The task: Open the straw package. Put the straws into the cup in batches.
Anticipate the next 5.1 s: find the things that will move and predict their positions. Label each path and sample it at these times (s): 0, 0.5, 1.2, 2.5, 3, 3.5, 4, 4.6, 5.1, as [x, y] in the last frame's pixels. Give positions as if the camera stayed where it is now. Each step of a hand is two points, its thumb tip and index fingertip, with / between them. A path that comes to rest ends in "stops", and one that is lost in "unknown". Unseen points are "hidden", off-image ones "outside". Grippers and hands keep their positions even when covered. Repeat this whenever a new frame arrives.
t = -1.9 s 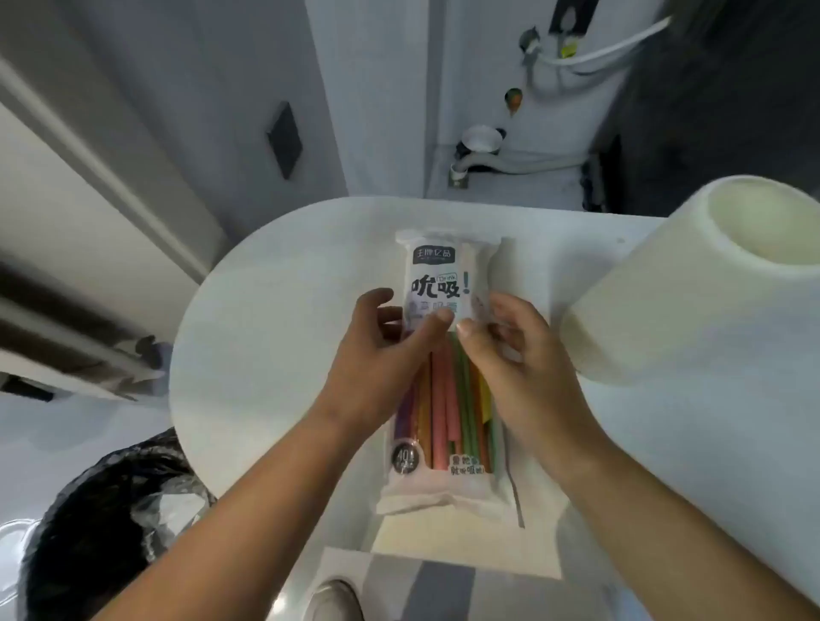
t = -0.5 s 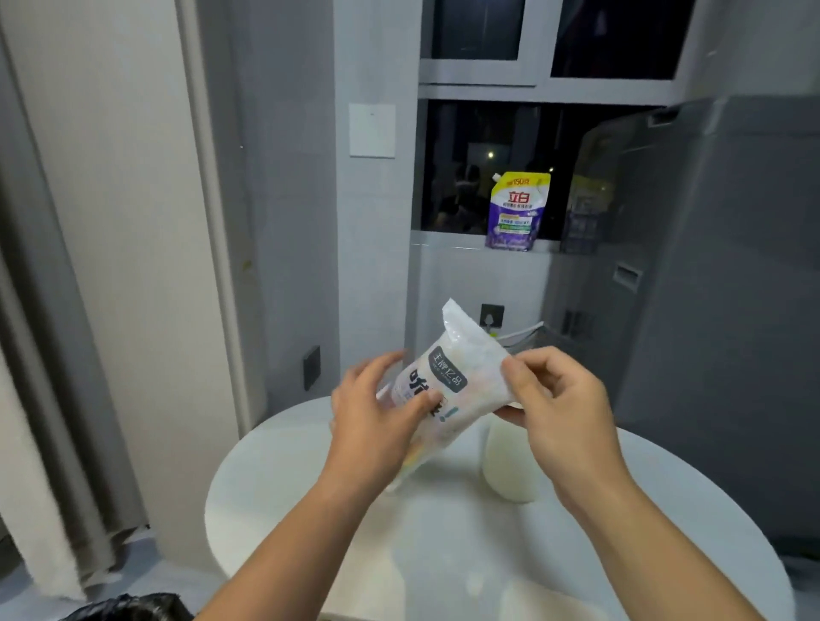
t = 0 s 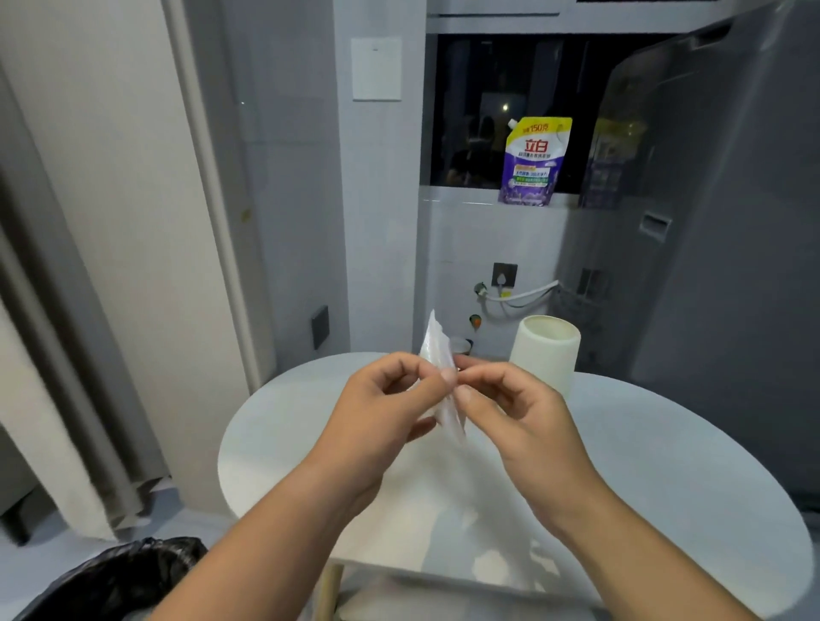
plastic straw package: [442, 378] [449, 387] [452, 390] [425, 377] [370, 338] [362, 320] [372, 327] [334, 374] [332, 383]
bunch of straws, yellow, green, pink and blue: hidden hidden hidden hidden hidden hidden hidden [495, 416] [499, 388]
left hand: [459, 373]/[446, 393] [457, 390]/[461, 405] [451, 390]/[462, 411] [408, 359]/[445, 371] [415, 326]/[426, 323] [423, 315]/[419, 314] [459, 366]/[444, 342] [420, 378]/[424, 367] [412, 375]/[414, 363]
right hand: [458, 395]/[451, 385] [454, 406]/[458, 403] [455, 400]/[453, 411] [517, 365]/[507, 360] [527, 387]/[481, 386] [501, 397]/[462, 397] [500, 405]/[467, 405] [493, 384]/[486, 397] [507, 364]/[507, 375]

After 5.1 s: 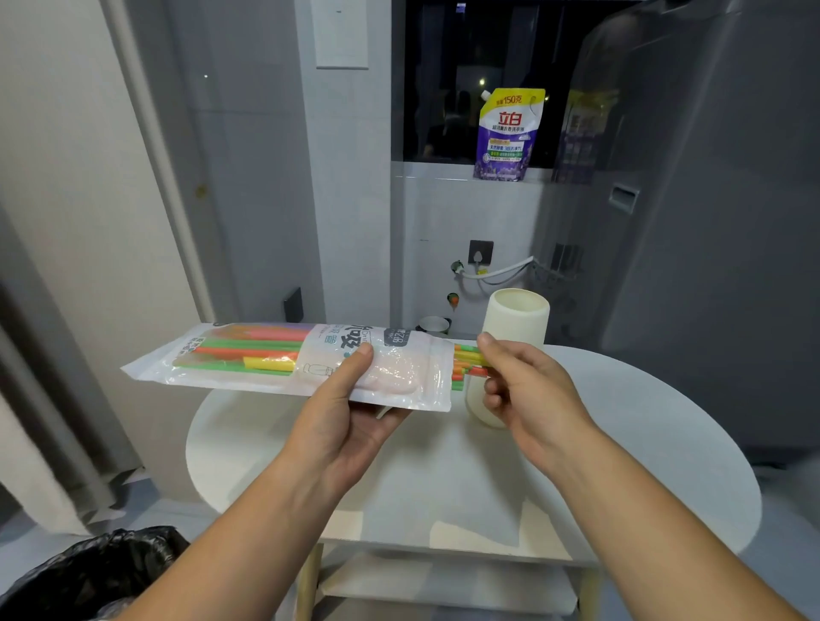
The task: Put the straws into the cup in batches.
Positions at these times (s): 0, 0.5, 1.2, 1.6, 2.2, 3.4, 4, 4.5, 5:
plastic straw package: [297, 362] [304, 360] [337, 356] [324, 352] [304, 360] [343, 357] [335, 358] [335, 356] [332, 350]
bunch of straws, yellow, green, pink and blue: [469, 361] [487, 341] [526, 304] [552, 273] [614, 245] [624, 232] [668, 226] [574, 249] [529, 289]
left hand: [380, 351]/[382, 339] [375, 337]/[380, 325] [398, 329]/[404, 323] [383, 320]/[386, 315] [365, 322]/[366, 317] [415, 337]/[413, 329] [408, 339]/[405, 330] [408, 338]/[404, 329] [403, 332]/[399, 323]
right hand: [477, 337]/[477, 347] [525, 313]/[523, 330] [541, 275]/[522, 298] [580, 237]/[560, 264] [664, 195]/[648, 222] [653, 185]/[649, 217] [697, 173]/[701, 204] [588, 198]/[596, 229] [525, 248]/[540, 268]

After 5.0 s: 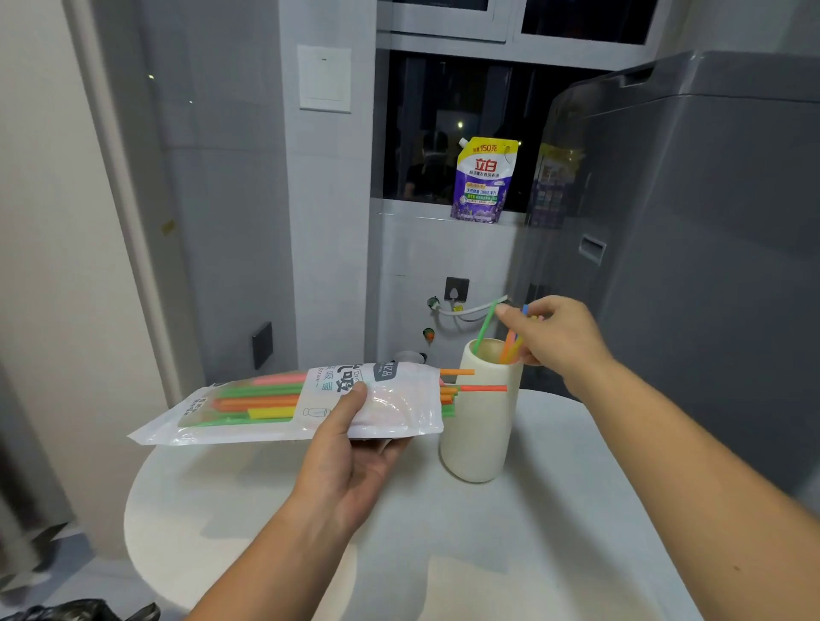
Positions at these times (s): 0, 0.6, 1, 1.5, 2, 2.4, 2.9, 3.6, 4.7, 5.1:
plastic straw package: [297, 405] [295, 388] [282, 397] [277, 399] [282, 400] [283, 402] [294, 408] [288, 409] [280, 415] [289, 413]
bunch of straws, pink, green, orange and purple: hidden [471, 403] [462, 397] [472, 390] [478, 398] [488, 396] [505, 401] [516, 382] [648, 283] [672, 260]
left hand: [373, 386]/[371, 374] [386, 385]/[383, 363] [374, 387]/[371, 369] [370, 385]/[365, 367] [374, 386]/[369, 364] [372, 387]/[367, 368] [382, 394]/[379, 374] [371, 390]/[371, 373] stops
right hand: [499, 301]/[514, 320] [481, 365]/[474, 407] [472, 380]/[463, 400] [480, 369]/[480, 390] [470, 372]/[469, 394] [492, 369]/[494, 395] [470, 369]/[479, 401] [482, 353]/[477, 360] [635, 248]/[637, 265] [655, 223]/[672, 236]

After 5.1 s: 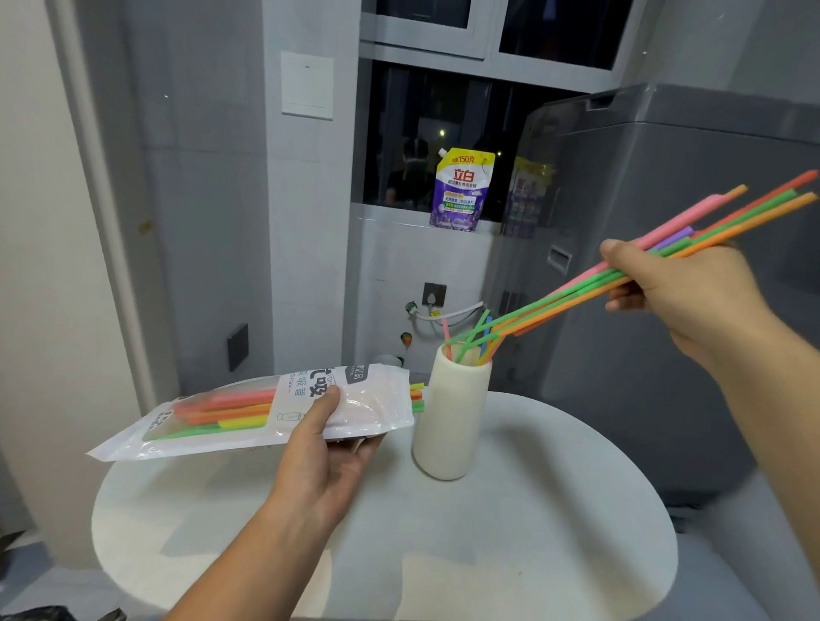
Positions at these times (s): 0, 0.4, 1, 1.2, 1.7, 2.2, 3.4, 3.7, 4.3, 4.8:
bunch of straws, pink, green, orange and purple: [621, 273] [591, 252] [518, 276] [498, 305] [470, 343] hidden hidden hidden hidden hidden
bunch of straws, orange, yellow and green: hidden hidden hidden hidden hidden hidden [435, 412] [440, 410] [454, 405] [463, 404]
left hand: [347, 388]/[343, 376] [346, 390]/[344, 377] [339, 386]/[337, 374] [340, 386]/[339, 375] [347, 388]/[347, 376] [349, 381]/[349, 368] [350, 399]/[346, 385] [347, 399]/[343, 387] [345, 400]/[339, 386] [348, 405]/[348, 393]
right hand: [606, 239]/[622, 251] [567, 227]/[590, 235] [496, 256]/[519, 257] [472, 286]/[495, 287] [474, 275]/[499, 259] [468, 340]/[448, 381] [448, 385]/[435, 410] [464, 377]/[455, 401] [483, 368]/[476, 404] [469, 380]/[462, 401]

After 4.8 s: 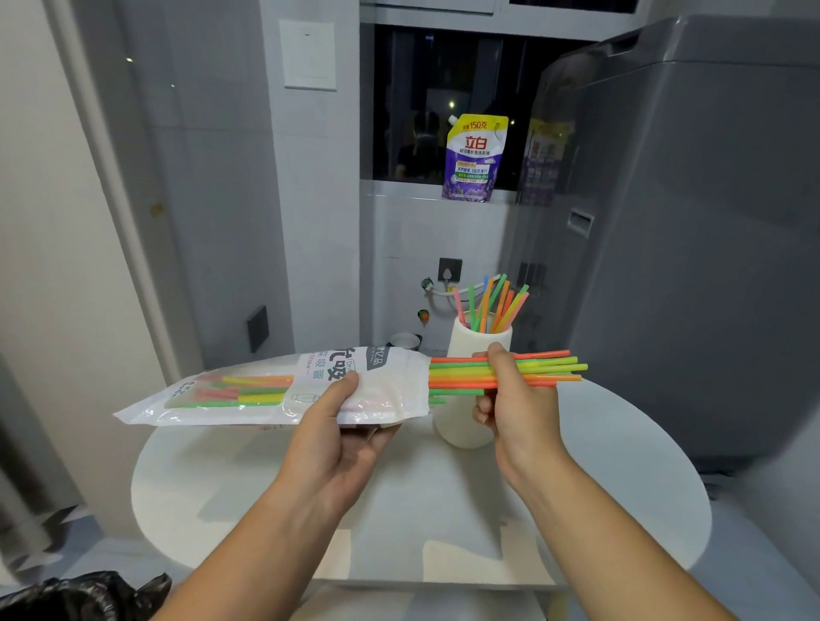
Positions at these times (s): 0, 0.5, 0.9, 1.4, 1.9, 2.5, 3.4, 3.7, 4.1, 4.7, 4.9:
plastic straw package: [284, 388] [280, 387] [278, 388] [266, 388] [252, 391] [260, 391] [273, 385] [269, 382] [260, 371] [280, 372] [277, 372]
bunch of straws, orange, yellow and green: [483, 371] [487, 364] [484, 362] [506, 336] [571, 281] [617, 231] [497, 286] [488, 307] hidden hidden hidden
bunch of straws, thick pink, orange and green: hidden hidden hidden hidden hidden hidden hidden hidden [442, 354] [451, 385] [447, 383]
left hand: [367, 375]/[366, 364] [363, 372]/[359, 362] [361, 372]/[357, 360] [345, 364]/[344, 356] [331, 362]/[330, 354] [342, 367]/[339, 358] [354, 367]/[353, 356] [349, 363]/[347, 351] [342, 353]/[339, 337] [368, 365]/[365, 348] [365, 366]/[361, 349]
right hand: [489, 346]/[482, 367] [495, 338]/[489, 357] [489, 340]/[480, 349] [525, 304]/[510, 323] [594, 241]/[580, 264] [634, 179]/[631, 206] [472, 262]/[501, 275] [477, 246]/[515, 226] [501, 317]/[486, 335] [456, 361]/[450, 390] [454, 367]/[447, 381]

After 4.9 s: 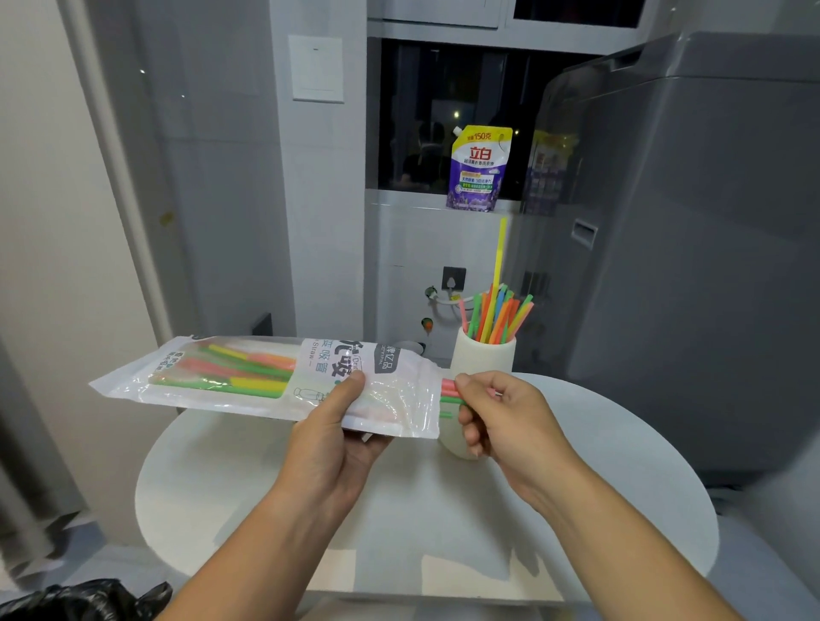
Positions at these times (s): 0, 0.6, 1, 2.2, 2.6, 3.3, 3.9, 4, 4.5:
bunch of straws, thick pink, orange and green: [451, 394] [467, 385] [480, 373] [620, 225] [560, 243] [551, 252] [507, 291] [502, 300] [496, 312]
right hand: [458, 378]/[451, 392] [485, 354]/[480, 377] [478, 355]/[460, 366] [608, 195]/[604, 218] [546, 213]/[548, 228] [539, 223]/[542, 239] [486, 268]/[506, 280] [480, 278]/[503, 287] [484, 271]/[500, 291]

